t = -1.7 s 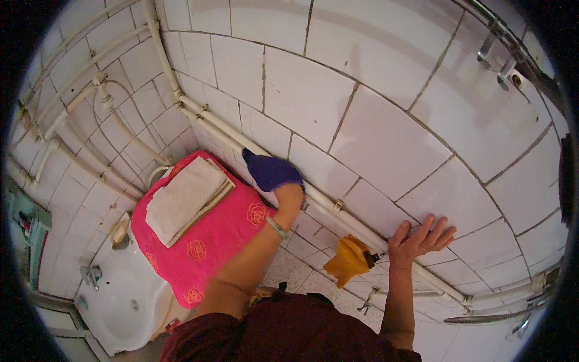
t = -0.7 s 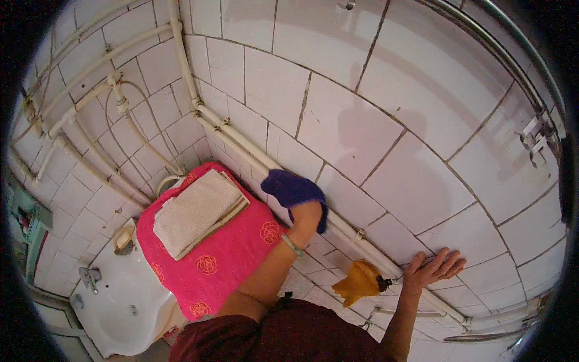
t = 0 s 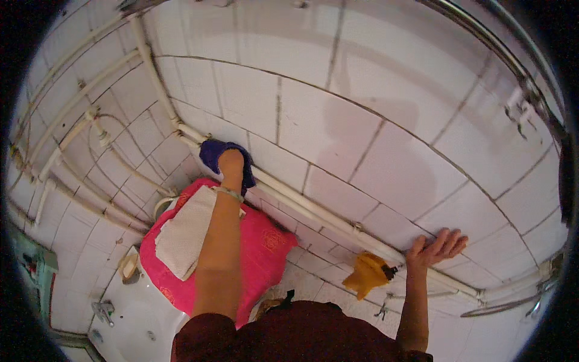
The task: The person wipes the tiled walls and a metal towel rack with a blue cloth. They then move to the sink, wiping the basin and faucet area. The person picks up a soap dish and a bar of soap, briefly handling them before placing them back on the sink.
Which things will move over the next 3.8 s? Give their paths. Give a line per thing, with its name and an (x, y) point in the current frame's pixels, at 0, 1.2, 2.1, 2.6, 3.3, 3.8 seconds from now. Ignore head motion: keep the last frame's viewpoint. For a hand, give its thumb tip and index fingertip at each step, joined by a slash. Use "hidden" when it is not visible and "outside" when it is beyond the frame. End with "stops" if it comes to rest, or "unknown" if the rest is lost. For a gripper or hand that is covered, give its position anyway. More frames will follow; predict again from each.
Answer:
dark blue cloth: (223, 154) (286, 192) (224, 153) (211, 155) (289, 202) (329, 224)
left hand: (213, 156)/(212, 160) (306, 204)/(300, 195) (232, 149)/(233, 154) (214, 150)/(214, 152) (295, 202)/(293, 197) (336, 233)/(332, 225)
right hand: (417, 230)/(439, 220) (414, 269)/(422, 256) (445, 227)/(461, 216) (446, 224)/(461, 214) (436, 222)/(453, 209) (434, 223)/(447, 210)

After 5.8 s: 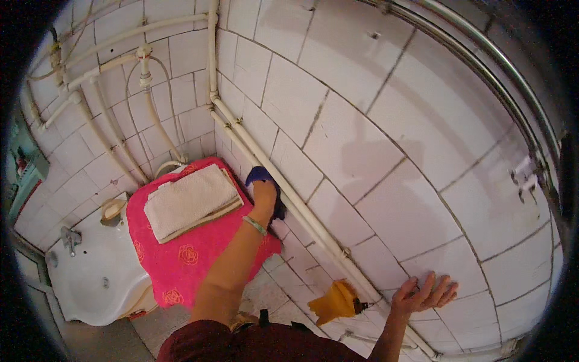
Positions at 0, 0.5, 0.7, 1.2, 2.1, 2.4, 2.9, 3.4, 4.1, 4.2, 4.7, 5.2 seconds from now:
dark blue cloth: (263, 181) (295, 230) (291, 261) (365, 273) (353, 273) (356, 278) (380, 323) (387, 324) (366, 320) (373, 325) (421, 344) (413, 318)
left hand: (265, 191)/(263, 191) (298, 224)/(300, 222) (296, 251)/(300, 250) (357, 282)/(363, 271) (341, 273)/(353, 265) (349, 277)/(353, 273) (386, 301)/(401, 294) (386, 311)/(391, 301) (361, 318)/(367, 305) (361, 335)/(364, 316) (412, 341)/(411, 329) (395, 319)/(400, 309)
right hand: (420, 280)/(435, 272) (408, 287)/(416, 279) (395, 312)/(402, 305) (394, 333)/(400, 326) (398, 340)/(405, 334) (374, 344)/(382, 336) (380, 343)/(392, 328) (399, 325)/(396, 315) (369, 337)/(376, 321) (380, 337)/(386, 326) (445, 337)/(460, 328) (429, 306)/(439, 301)

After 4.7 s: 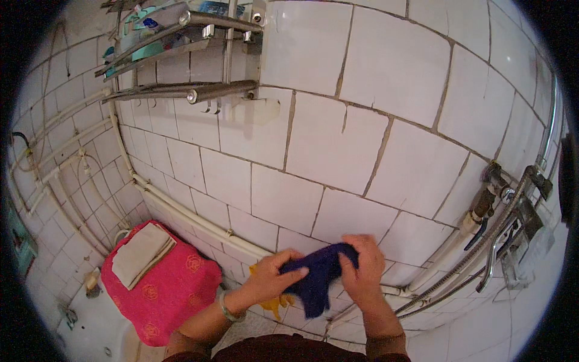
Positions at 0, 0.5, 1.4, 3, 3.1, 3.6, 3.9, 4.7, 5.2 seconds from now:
dark blue cloth: (317, 273) (290, 252) (293, 178) (177, 172) (188, 176) (336, 242) (343, 245) (212, 200) (188, 191)
left hand: (306, 273)/(304, 265) (277, 260)/(272, 248) (315, 197)/(307, 174) (166, 158)/(159, 160) (188, 167)/(178, 166) (352, 262)/(351, 259) (350, 268)/(351, 266) (222, 195)/(206, 189) (189, 183)/(180, 181)
right hand: (338, 256)/(343, 238) (294, 234)/(301, 226) (382, 253)/(390, 241) (372, 252)/(388, 239) (376, 252)/(391, 239) (374, 253)/(386, 238) (374, 254)/(387, 238) (382, 244)/(397, 236) (378, 251)/(399, 241)

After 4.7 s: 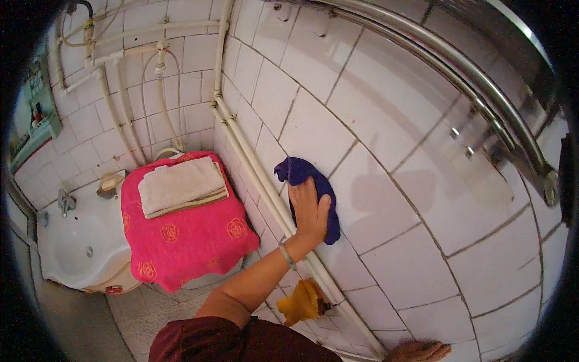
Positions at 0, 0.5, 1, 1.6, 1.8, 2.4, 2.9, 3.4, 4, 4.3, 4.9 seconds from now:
dark blue cloth: (309, 195) (280, 159) (259, 143) (234, 211) (229, 255) (182, 273) (119, 228) (121, 234) (123, 212) (120, 216) (124, 244)
left hand: (327, 199)/(308, 175) (288, 152)/(275, 141) (252, 128)/(256, 125) (251, 205)/(256, 189) (239, 247)/(251, 231) (163, 261)/(173, 261) (96, 278)/(91, 271) (102, 285)/(99, 278) (103, 292)/(99, 287) (103, 289)/(100, 285) (92, 291)/(90, 286)
right hand: (431, 340)/(445, 341) (425, 344)/(443, 344) (425, 338)/(447, 344) (288, 271)/(308, 249) (259, 256)/(252, 243) (185, 259)/(184, 255) (119, 255)/(125, 248) (118, 242)/(121, 228) (120, 218)/(124, 204) (118, 225)/(123, 211) (124, 254)/(129, 241)

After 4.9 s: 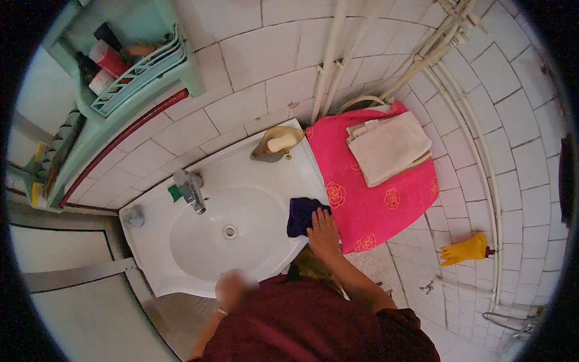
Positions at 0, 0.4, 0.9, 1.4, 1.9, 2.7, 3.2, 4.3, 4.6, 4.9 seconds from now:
dark blue cloth: (306, 216) (270, 180) (224, 172) (243, 179) (304, 205) (300, 174) (283, 153) (293, 176) (287, 171) (287, 171)
leaf-shaped soap dish with bar of soap: (279, 143) (279, 143) (279, 143) (279, 143) (279, 143) (276, 147) (226, 182) (230, 164) stops
left hand: (248, 283)/(241, 277) (242, 291)/(229, 280) (245, 291)/(232, 281) (240, 291)/(228, 280) (263, 195)/(261, 192) (269, 160)/(270, 152) (226, 196)/(224, 183) (227, 174)/(227, 165) (224, 173)/(226, 170) (223, 178)/(224, 175)
right hand: (310, 228)/(315, 211) (276, 199)/(270, 182) (229, 191)/(220, 175) (246, 196)/(238, 181) (303, 220)/(304, 203) (291, 191)/(295, 172) (279, 169)/(283, 151) (299, 188)/(296, 174) (284, 157)/(289, 148) (281, 154)/(284, 152)

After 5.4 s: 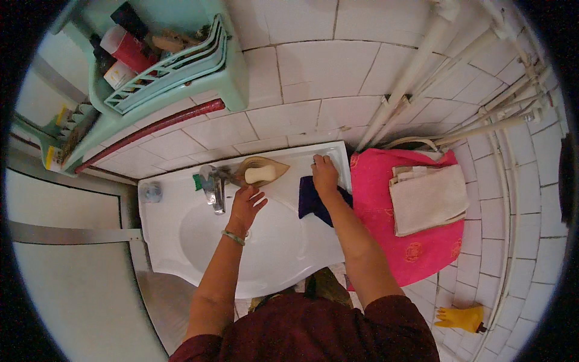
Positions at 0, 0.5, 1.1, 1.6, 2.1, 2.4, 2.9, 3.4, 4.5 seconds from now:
dark blue cloth: (318, 200) (318, 200) (322, 198) (321, 169) (317, 203) (323, 237) (294, 188) (254, 177) (324, 236)
leaf-shaped soap dish with bar of soap: (260, 173) (260, 173) (260, 173) (260, 173) (263, 185) (265, 206) (256, 221) (260, 246) (268, 255)
left hand: (251, 188)/(253, 185) (274, 195)/(281, 194) (260, 193)/(264, 200) (253, 183)/(251, 186) (254, 196)/(249, 196) (256, 217)/(253, 215) (241, 230)/(243, 225) (246, 256)/(248, 246) (257, 263)/(258, 253)
right hand: (314, 165)/(317, 162) (297, 174)/(298, 174) (320, 214)/(321, 197) (310, 176)/(319, 159) (320, 219)/(317, 203) (330, 253)/(327, 239) (299, 203)/(291, 188) (259, 188)/(249, 178) (329, 252)/(333, 236)

